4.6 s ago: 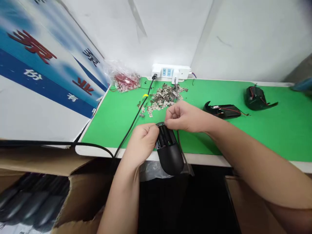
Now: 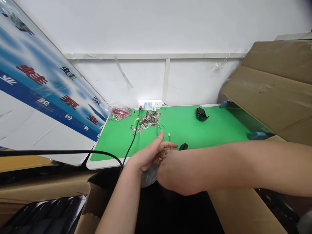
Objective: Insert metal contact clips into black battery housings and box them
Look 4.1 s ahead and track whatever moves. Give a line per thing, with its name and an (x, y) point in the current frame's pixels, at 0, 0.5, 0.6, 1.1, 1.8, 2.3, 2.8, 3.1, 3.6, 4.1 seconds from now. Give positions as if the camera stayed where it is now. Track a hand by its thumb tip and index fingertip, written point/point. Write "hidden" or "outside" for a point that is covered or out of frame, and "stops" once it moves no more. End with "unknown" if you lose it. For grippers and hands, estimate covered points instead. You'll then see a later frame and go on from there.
black battery housing: (157, 138) (133, 150) (131, 152) (132, 155) (155, 139) (158, 141) (158, 140) (159, 140) (159, 144) (160, 145)

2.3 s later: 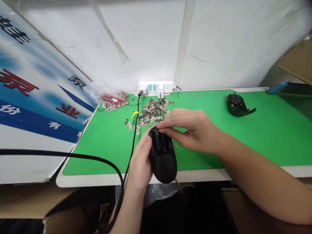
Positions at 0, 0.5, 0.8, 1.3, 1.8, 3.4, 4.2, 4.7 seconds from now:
black battery housing: (163, 155) (162, 155) (163, 155) (163, 162) (165, 163) hidden (154, 159) (154, 160)
small metal contact clip: (157, 129) (155, 129) (155, 129) (155, 132) (158, 135) hidden hidden hidden
left hand: (149, 135)/(156, 125) (152, 134)/(158, 125) (153, 134)/(159, 125) (155, 132)/(161, 134) (155, 134)/(164, 135) unknown
right hand: (164, 130)/(158, 133) (162, 130)/(156, 132) (163, 131)/(155, 132) (161, 136)/(155, 138) (162, 138)/(163, 140) (133, 177)/(146, 185) (147, 166)/(160, 173) (150, 182)/(165, 185)

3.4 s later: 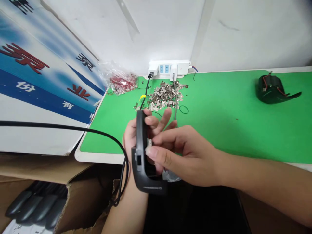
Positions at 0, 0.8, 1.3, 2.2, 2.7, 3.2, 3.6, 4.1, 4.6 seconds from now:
right hand: (143, 158)/(156, 167) (156, 148)/(171, 157) (160, 165)/(175, 169) (164, 156)/(166, 168) (169, 160)/(174, 173) (168, 151)/(169, 162) (169, 158)/(170, 166) unknown

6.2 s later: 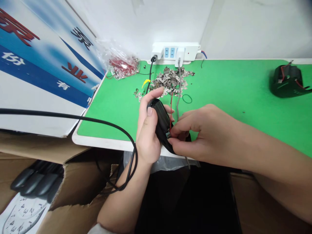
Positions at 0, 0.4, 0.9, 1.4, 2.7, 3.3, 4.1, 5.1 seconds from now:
black battery housing: (166, 127) (164, 128) (165, 129) (164, 131) (165, 125) (156, 98) (164, 109) (166, 109)
left hand: (149, 105)/(164, 92) (148, 103)/(164, 91) (150, 105)/(164, 96) (146, 103)/(163, 94) (135, 103)/(146, 95) (163, 103)/(163, 93) (180, 102)/(166, 97) (178, 102)/(167, 98)
right hand: (176, 141)/(179, 149) (175, 142)/(179, 151) (170, 140)/(171, 146) (165, 142)/(168, 147) (215, 82)/(205, 95) (164, 109)/(170, 104) (172, 90)/(170, 88) (177, 78)/(177, 83)

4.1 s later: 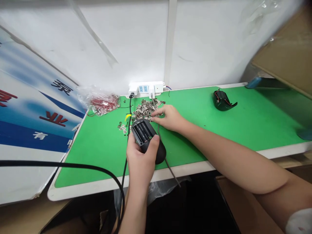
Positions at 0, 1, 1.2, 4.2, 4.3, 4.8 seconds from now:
black battery housing: (148, 140) (150, 139) (145, 157) hidden hidden hidden
black battery housing: (223, 100) (223, 100) (223, 100) (196, 197) outside (148, 147)
left hand: (159, 134)/(148, 129) (158, 133)/(149, 130) (139, 140)/(152, 134) unknown
right hand: (152, 119)/(150, 117) (154, 111)/(154, 114) (158, 105)/(160, 110) outside/(211, 211) unknown

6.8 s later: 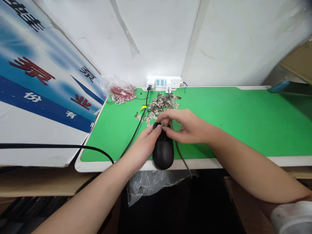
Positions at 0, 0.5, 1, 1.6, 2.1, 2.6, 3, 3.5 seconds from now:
black battery housing: (163, 146) (161, 145) (164, 146) (165, 145) (166, 146) (160, 152) stops
left hand: (164, 125)/(169, 124) (162, 125)/(166, 128) (160, 126)/(163, 126) (160, 126)/(162, 128) (163, 128)/(166, 127) unknown
right hand: (166, 129)/(158, 125) (165, 122)/(160, 123) (165, 123)/(159, 126) (167, 121)/(159, 123) (164, 122)/(160, 123) (165, 131)/(168, 135) (168, 135)/(170, 137) (165, 133)/(169, 135)

